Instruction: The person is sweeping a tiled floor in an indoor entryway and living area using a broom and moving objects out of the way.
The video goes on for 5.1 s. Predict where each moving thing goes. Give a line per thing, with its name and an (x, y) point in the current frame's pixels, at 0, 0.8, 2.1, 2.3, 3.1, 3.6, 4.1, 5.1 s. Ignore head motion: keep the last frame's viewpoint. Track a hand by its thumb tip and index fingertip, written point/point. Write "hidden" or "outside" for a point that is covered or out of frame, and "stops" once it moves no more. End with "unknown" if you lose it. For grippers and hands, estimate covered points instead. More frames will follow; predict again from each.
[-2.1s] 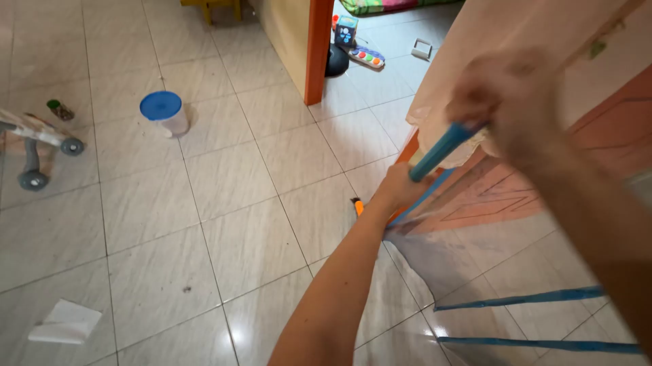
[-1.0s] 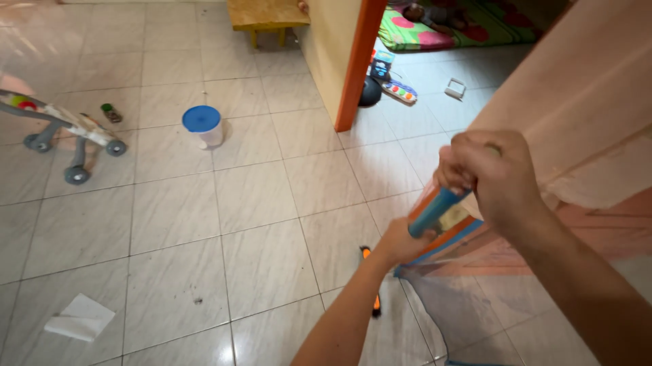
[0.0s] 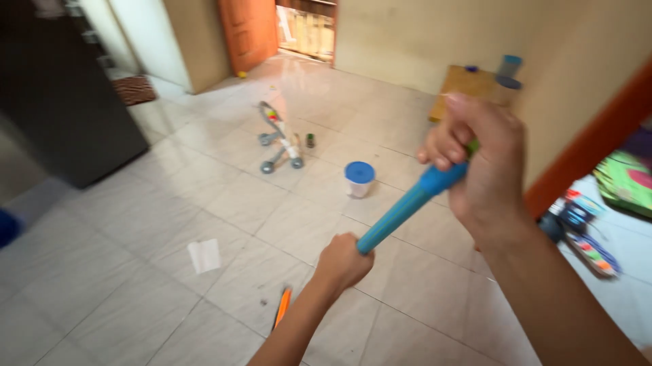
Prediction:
broom with blue handle and orange head: (357, 252) (209, 337) outside outside outside outside outside outside
white sheet of paper: (205, 255) (205, 255) (205, 255) (205, 255) (205, 255) outside (190, 190) (190, 190)
left hand: (371, 252)/(360, 260) (251, 316)/(246, 315) outside outside outside (79, 265)/(83, 266) outside outside
right hand: (456, 98)/(467, 140) outside outside outside outside outside outside outside

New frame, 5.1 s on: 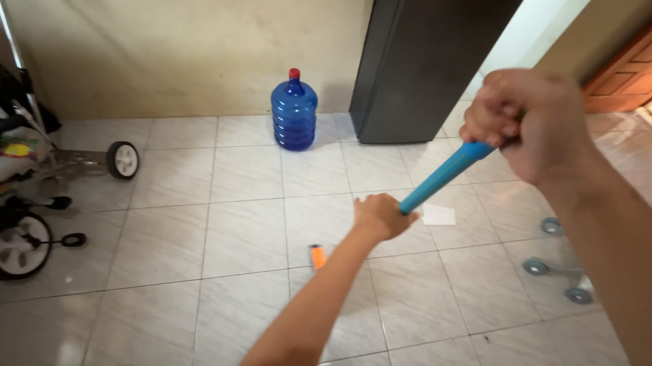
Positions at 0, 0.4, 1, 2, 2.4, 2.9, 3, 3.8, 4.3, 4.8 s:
broom with blue handle and orange head: (397, 211) (372, 231) (386, 116) (419, 110) (363, 105) (433, 105) (434, 87) (413, 73) (428, 17) (471, 39)
left hand: (419, 216)/(397, 220) (389, 248)/(379, 247) (412, 145)/(398, 150) (433, 137)/(422, 138) (364, 139)/(361, 140) (442, 128)/(442, 128) (446, 114)/(443, 108) (425, 106)/(421, 108) (427, 49)/(416, 55) (473, 72)/(471, 76)
right hand: (496, 89)/(522, 110) (457, 181)/(474, 194) outside (415, 43)/(420, 47) (419, 51)/(425, 60) (439, 53)/(454, 52) (444, 29)/(454, 30) (418, 27)/(433, 24) outside outside

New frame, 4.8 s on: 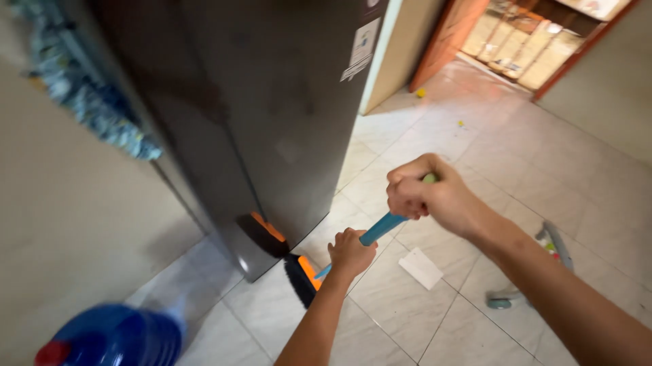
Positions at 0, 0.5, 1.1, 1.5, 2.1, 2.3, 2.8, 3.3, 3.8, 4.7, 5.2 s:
broom with blue handle and orange head: (359, 244) (381, 164) (368, 189) (524, 357) outside outside outside outside outside outside outside
left hand: (374, 245)/(372, 245) (401, 180)/(397, 188) (386, 211)/(378, 209) (535, 365)/(513, 365) outside outside outside outside outside outside outside
right hand: (400, 196)/(420, 205) (406, 96)/(434, 102) (361, 187)/(378, 196) outside outside outside outside outside outside outside outside

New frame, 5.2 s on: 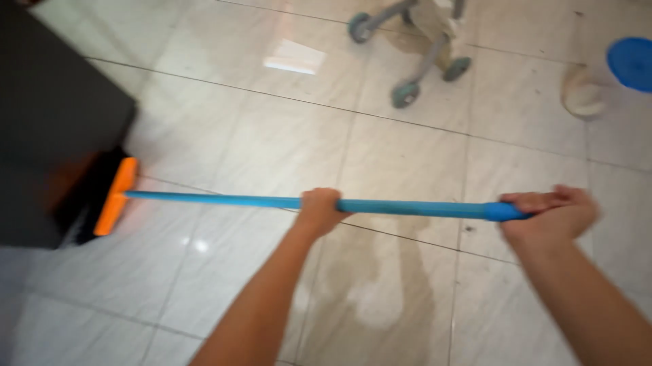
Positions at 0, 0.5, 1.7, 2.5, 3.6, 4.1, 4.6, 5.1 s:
broom with blue handle and orange head: (326, 204) (296, 226) (260, 219) (271, 210) (261, 195) (327, 217) (371, 68) outside
left hand: (356, 213)/(338, 212) (316, 234)/(306, 232) (285, 227)/(283, 212) (302, 219)/(302, 213) (287, 205)/(286, 194) (361, 233)/(357, 212) (424, 62)/(412, 65) outside
right hand: (562, 189)/(562, 205) (459, 237)/(462, 251) (365, 247)/(377, 246) (391, 238)/(403, 238) (370, 244)/(383, 248) unknown

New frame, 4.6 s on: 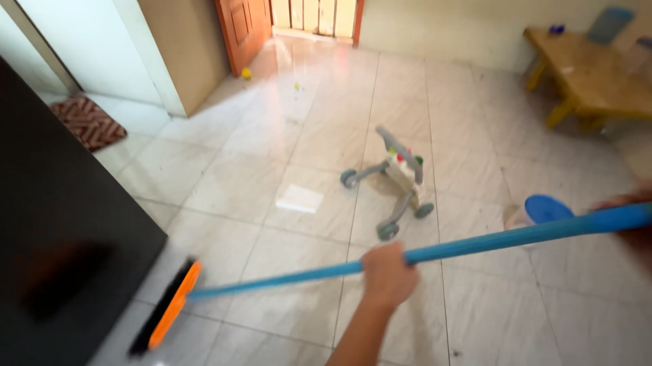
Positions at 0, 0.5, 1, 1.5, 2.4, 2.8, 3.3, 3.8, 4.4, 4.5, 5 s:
broom with blue handle and orange head: (377, 262) (216, 177) (106, 141) (122, 58) outside (58, 20) outside outside (266, 60) (255, 27) (258, 39)
white sheet of paper: (300, 199) (300, 199) (300, 199) (300, 199) (300, 199) (300, 199) (300, 199) (300, 199) outside outside (288, 129)
left hand: (409, 263)/(401, 263) (264, 194)/(264, 195) (215, 172)/(213, 186) (203, 114)/(196, 137) (175, 52)/(172, 72) (145, 86)/(145, 92) (277, 99)/(253, 104) outside (331, 177)/(309, 173) (339, 162)/(306, 157) (290, 109)/(288, 113)

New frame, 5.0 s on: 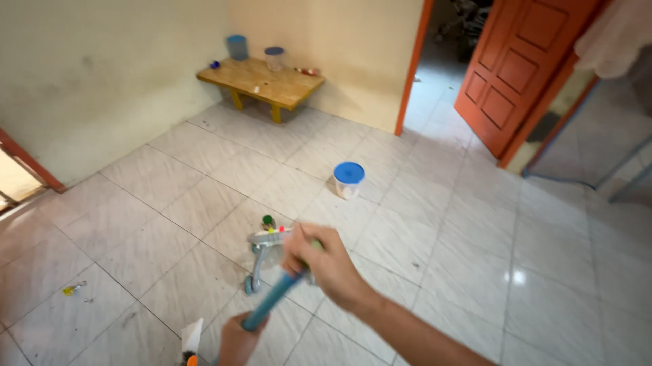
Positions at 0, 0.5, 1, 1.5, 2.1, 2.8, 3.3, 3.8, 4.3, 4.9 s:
broom with blue handle and orange head: (255, 318) (173, 250) (198, 253) (203, 266) (275, 223) (543, 330) outside outside outside hidden
grey and white baby push walker: (270, 249) (270, 249) (279, 249) (286, 244) (352, 252) outside outside outside outside outside
left hand: (268, 316)/(260, 320) (197, 238)/(207, 260) (218, 242)/(228, 255) (232, 251)/(238, 265) (305, 238)/(301, 254) (575, 363)/outside outside outside outside unknown
right hand: (295, 241)/(300, 254) (269, 246)/(276, 248) (285, 251)/(285, 240) (291, 240)/(291, 232) (366, 253)/(371, 245) outside outside outside unknown

